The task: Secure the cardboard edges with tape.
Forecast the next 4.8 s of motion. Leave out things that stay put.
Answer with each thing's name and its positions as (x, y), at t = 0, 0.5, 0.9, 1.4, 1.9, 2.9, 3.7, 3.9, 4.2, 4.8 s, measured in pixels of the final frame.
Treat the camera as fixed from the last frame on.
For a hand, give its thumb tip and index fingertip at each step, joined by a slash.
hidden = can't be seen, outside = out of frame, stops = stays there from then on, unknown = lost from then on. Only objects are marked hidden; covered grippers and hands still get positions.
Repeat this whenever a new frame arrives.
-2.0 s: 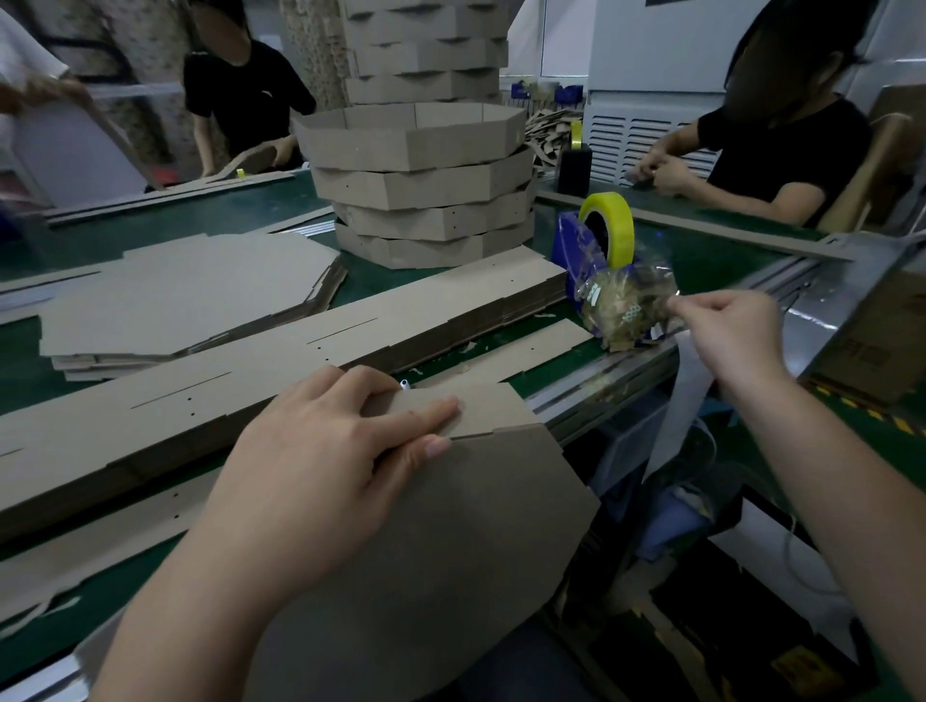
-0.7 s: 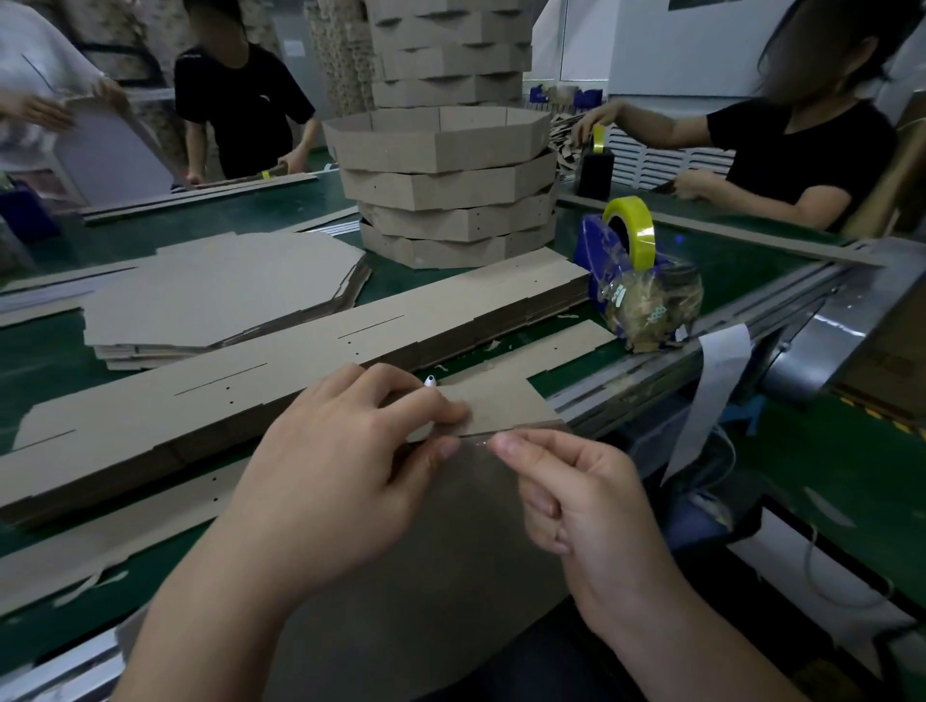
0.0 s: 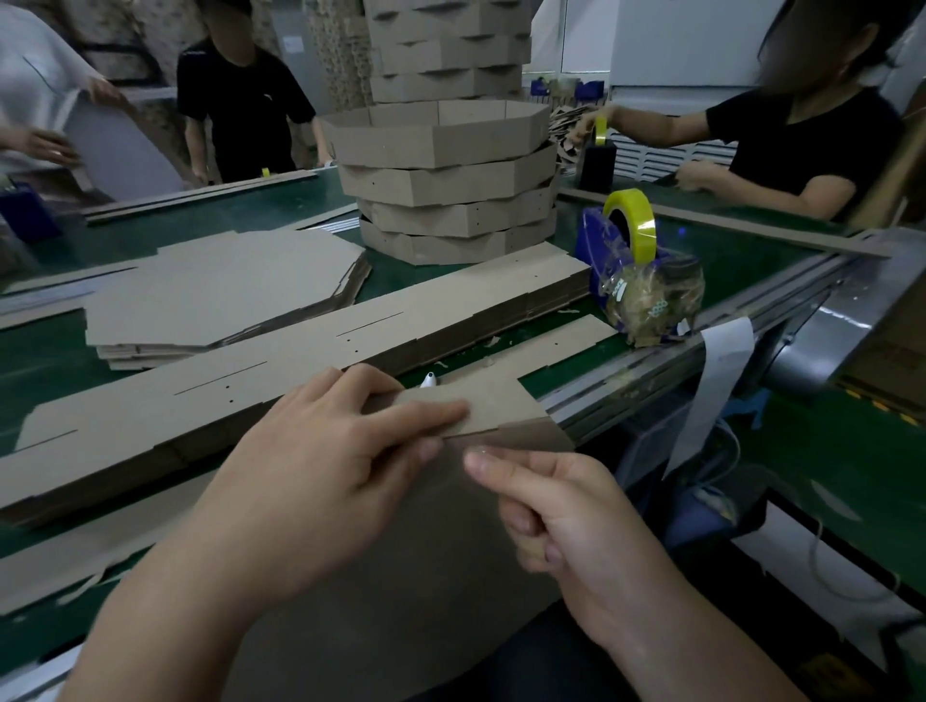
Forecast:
octagonal cardboard tray with partial rim: (398, 564) (390, 572) (401, 578) (439, 576) (478, 565) (419, 567) (416, 558) (417, 558) (422, 553) (430, 549)
piece of clear tape: (463, 440) (451, 461) hidden hidden hidden hidden hidden hidden hidden hidden
piece of clear tape: hidden hidden hidden hidden hidden hidden hidden hidden (673, 254) (655, 315)
left hand: (439, 435)/(480, 401) (462, 433)/(436, 446) (411, 519)/(428, 434) (486, 491)/(499, 418) (455, 515)/(473, 383) (453, 458)/(482, 437) (473, 447)/(489, 426) (473, 444)/(489, 419) (476, 447)/(492, 422) (489, 442)/(497, 421)
right hand: (467, 462)/(455, 472) (440, 497)/(445, 536) (510, 431)/(509, 397) (535, 412)/(516, 450) (591, 389)/(558, 382) (501, 395)/(527, 433) (681, 237)/(676, 260) (672, 251)/(672, 258) (682, 245)/(686, 247) (661, 315)/(662, 312)

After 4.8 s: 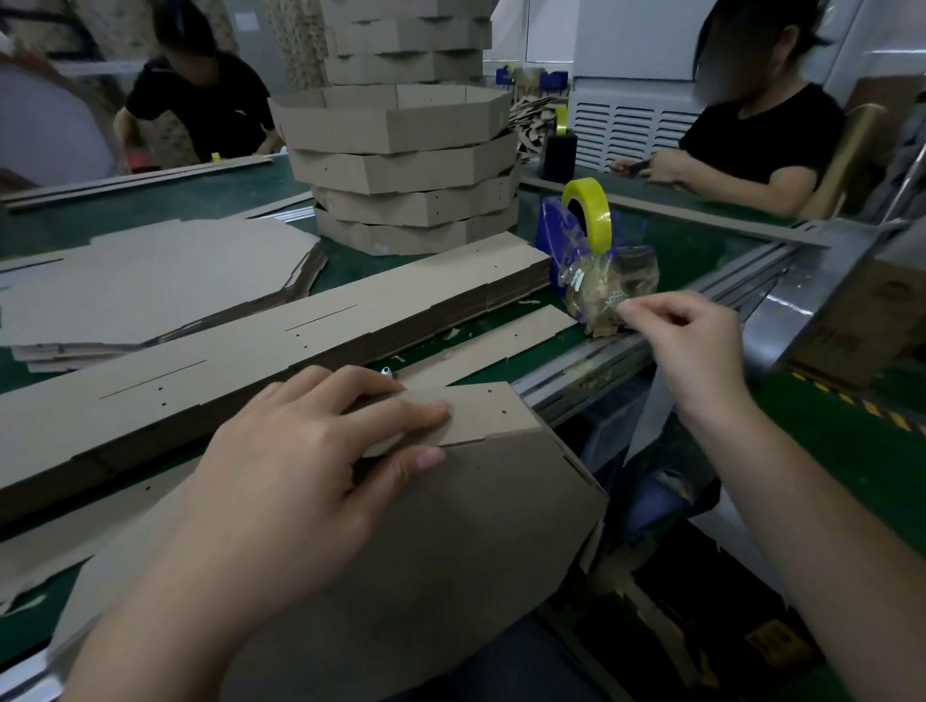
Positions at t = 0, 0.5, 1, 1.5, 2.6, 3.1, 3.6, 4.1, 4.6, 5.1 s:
octagonal cardboard tray with partial rim: (373, 557) (365, 578) (353, 587) (362, 589) (396, 567) (425, 577) (463, 590) (355, 591) (354, 601) (357, 587)
piece of clear tape: (611, 305) (443, 438) (439, 444) (440, 457) hidden hidden hidden hidden hidden hidden
left hand: (435, 442)/(447, 419) (423, 480)/(429, 432) (408, 487)/(426, 436) (448, 430)/(417, 453) unknown
right hand: (616, 306)/(617, 302) (442, 459)/(430, 465) (449, 453)/(427, 486) (434, 491)/(423, 527) (572, 379)/(561, 394) unknown

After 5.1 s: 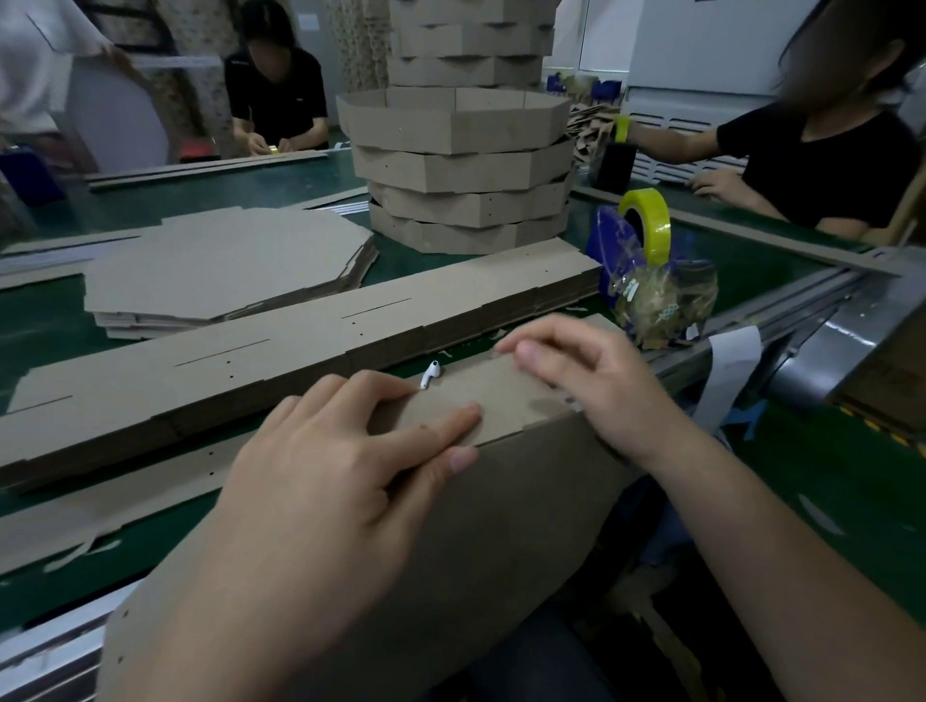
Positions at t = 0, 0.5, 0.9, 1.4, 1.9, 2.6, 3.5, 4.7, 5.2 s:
octagonal cardboard tray with partial rim: (412, 564) (394, 599) (402, 586) (412, 588) (416, 582) (432, 588) (433, 568) (462, 597) (458, 569)
piece of clear tape: hidden hidden hidden (691, 296) (660, 313) (505, 433) (494, 447) hidden hidden
left hand: (460, 446)/(475, 417) (463, 450)/(480, 416) (464, 450)/(481, 418) (473, 443)/(488, 412) (488, 450)/(489, 423) (483, 480)/(461, 448) (491, 443)/(461, 450) (531, 474)/(534, 445) (520, 461)/(514, 428)
right hand: (518, 347)/(496, 354) (693, 236)/(687, 263) (681, 239)/(678, 245) (704, 295)/(704, 310) (676, 312)/(677, 326) (507, 437)/(508, 486) (524, 479)/(499, 515) (557, 406)/(534, 397) (717, 238)/(703, 243)

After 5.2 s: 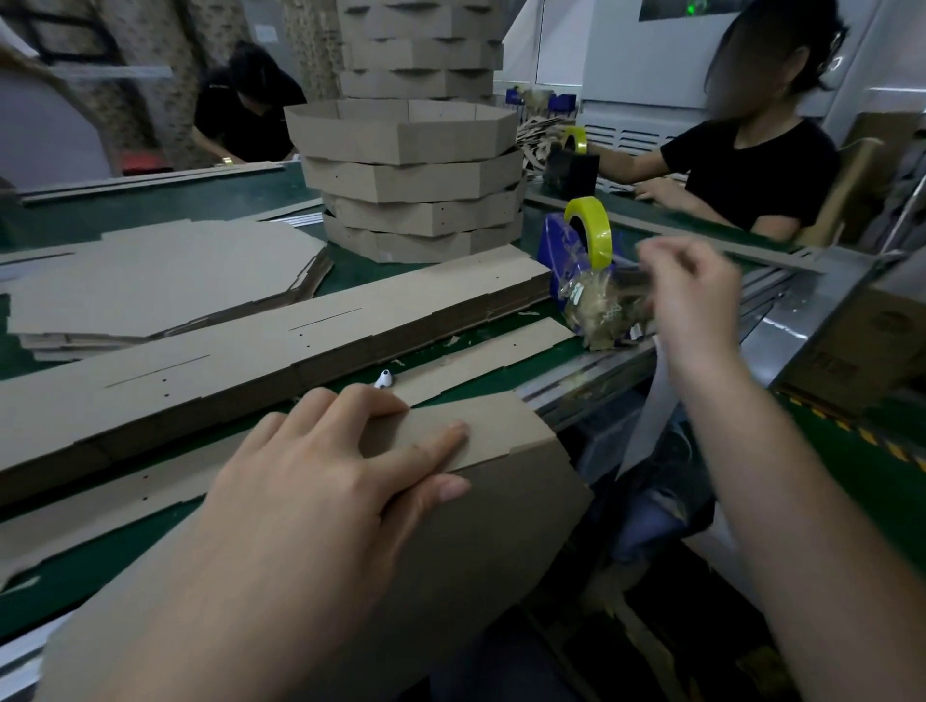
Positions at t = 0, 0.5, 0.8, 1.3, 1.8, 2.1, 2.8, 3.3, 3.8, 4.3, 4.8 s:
octagonal cardboard tray with partial rim: (391, 579) (388, 590) (389, 583) (385, 587) (381, 607) (378, 611) (401, 609) (307, 644) outside outside outside
long scored cardboard strip: (275, 331) (275, 331) (275, 331) (275, 331) (275, 331) (275, 331) (275, 331) (275, 331) (275, 331) (302, 321) (271, 270)
piece of clear tape: hidden hidden (636, 290) (592, 347) (475, 452) (471, 454) (462, 459) hidden hidden hidden hidden
left hand: (450, 465)/(451, 433) (449, 469)/(453, 435) (448, 460)/(454, 433) (450, 485)/(428, 451) (445, 484)/(420, 457) (441, 490)/(438, 440) (463, 439)/(419, 463) (361, 497)/(347, 437) (134, 563)/(121, 442) outside outside
right hand: (645, 242)/(633, 247) (630, 246)/(630, 245) (650, 289)/(660, 299) (600, 342)/(605, 351) (495, 459)/(471, 483) (490, 468)/(465, 499) (458, 489)/(445, 522) (516, 408)/(505, 405) (206, 321)/(205, 326) (99, 383)/(112, 364) (87, 337)/(72, 290)

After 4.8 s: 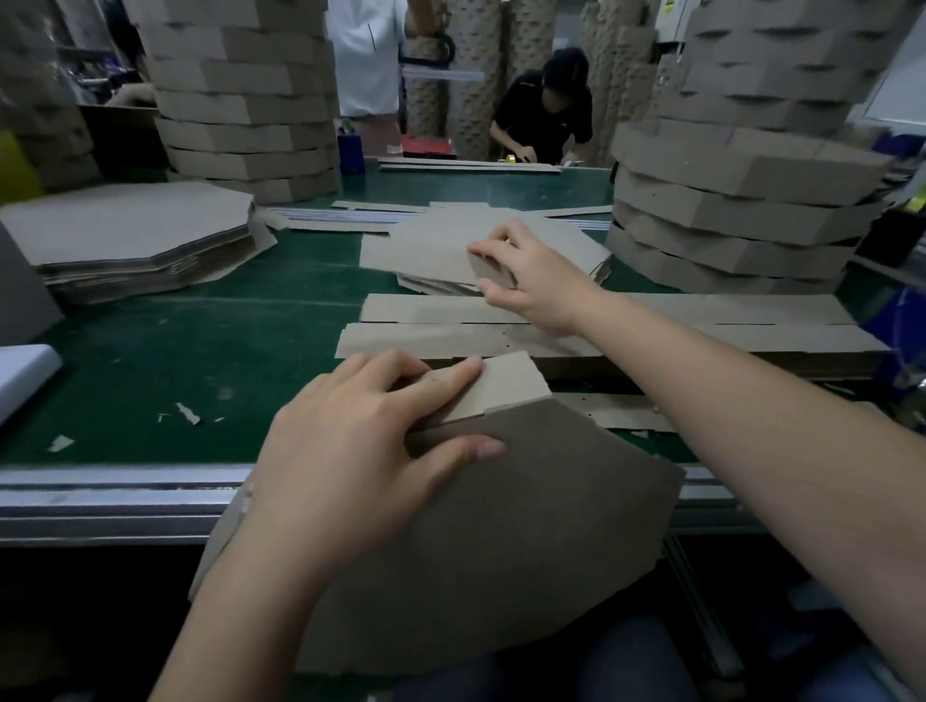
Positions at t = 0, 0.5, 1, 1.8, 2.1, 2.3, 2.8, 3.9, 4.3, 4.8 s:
octagonal cardboard tray with partial rim: (449, 528) (513, 606) hidden outside outside outside (729, 648) (725, 593) (726, 598) (742, 593)
long scored cardboard strip: (608, 268) (747, 140) hidden outside outside outside outside (911, 507) (910, 517) (875, 505)
left hand: (502, 436)/(482, 359) (512, 489)/(474, 311) unknown
right hand: (478, 283)/(474, 247) (568, 155)/(587, 40) unknown

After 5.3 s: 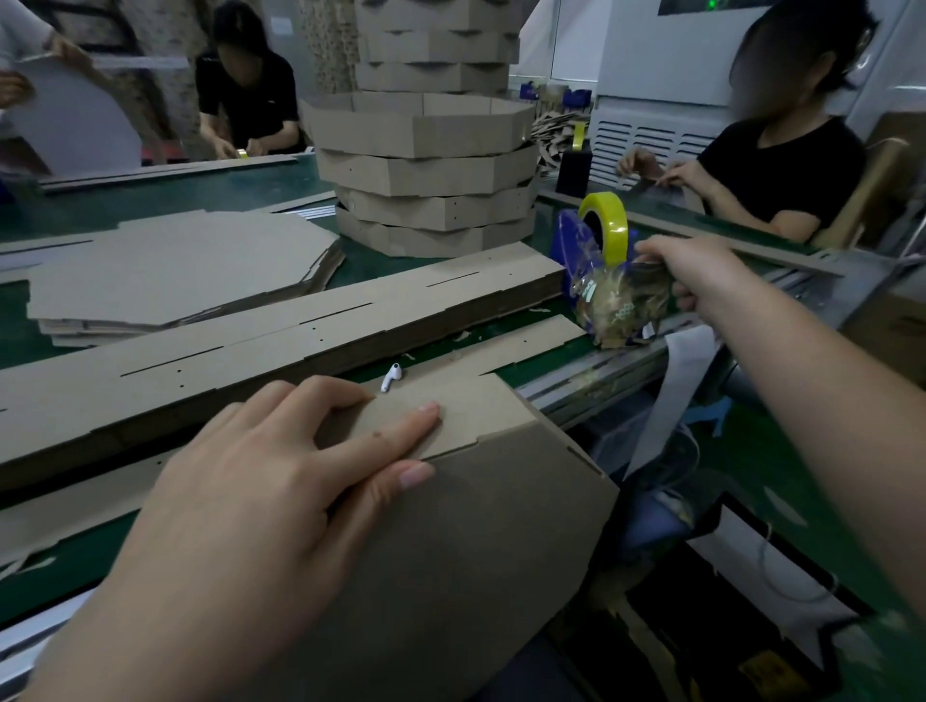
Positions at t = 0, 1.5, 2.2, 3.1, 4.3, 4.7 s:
octagonal cardboard tray with partial rim: (383, 586) (403, 557) (405, 546) (395, 561) (396, 593) (403, 590)
piece of clear tape: hidden hidden hidden (626, 309) (443, 457) (455, 457)
left hand: (409, 453)/(429, 409) (418, 444)/(437, 402) (414, 440)/(429, 405) (419, 443)/(409, 432) (419, 462)/(449, 447) (473, 432)/(427, 465)
right hand: (634, 246)/(634, 264) (650, 259)/(657, 257) (620, 252)/(629, 260) (638, 298)/(637, 317) (450, 476)/(422, 503) (441, 473)/(435, 505)

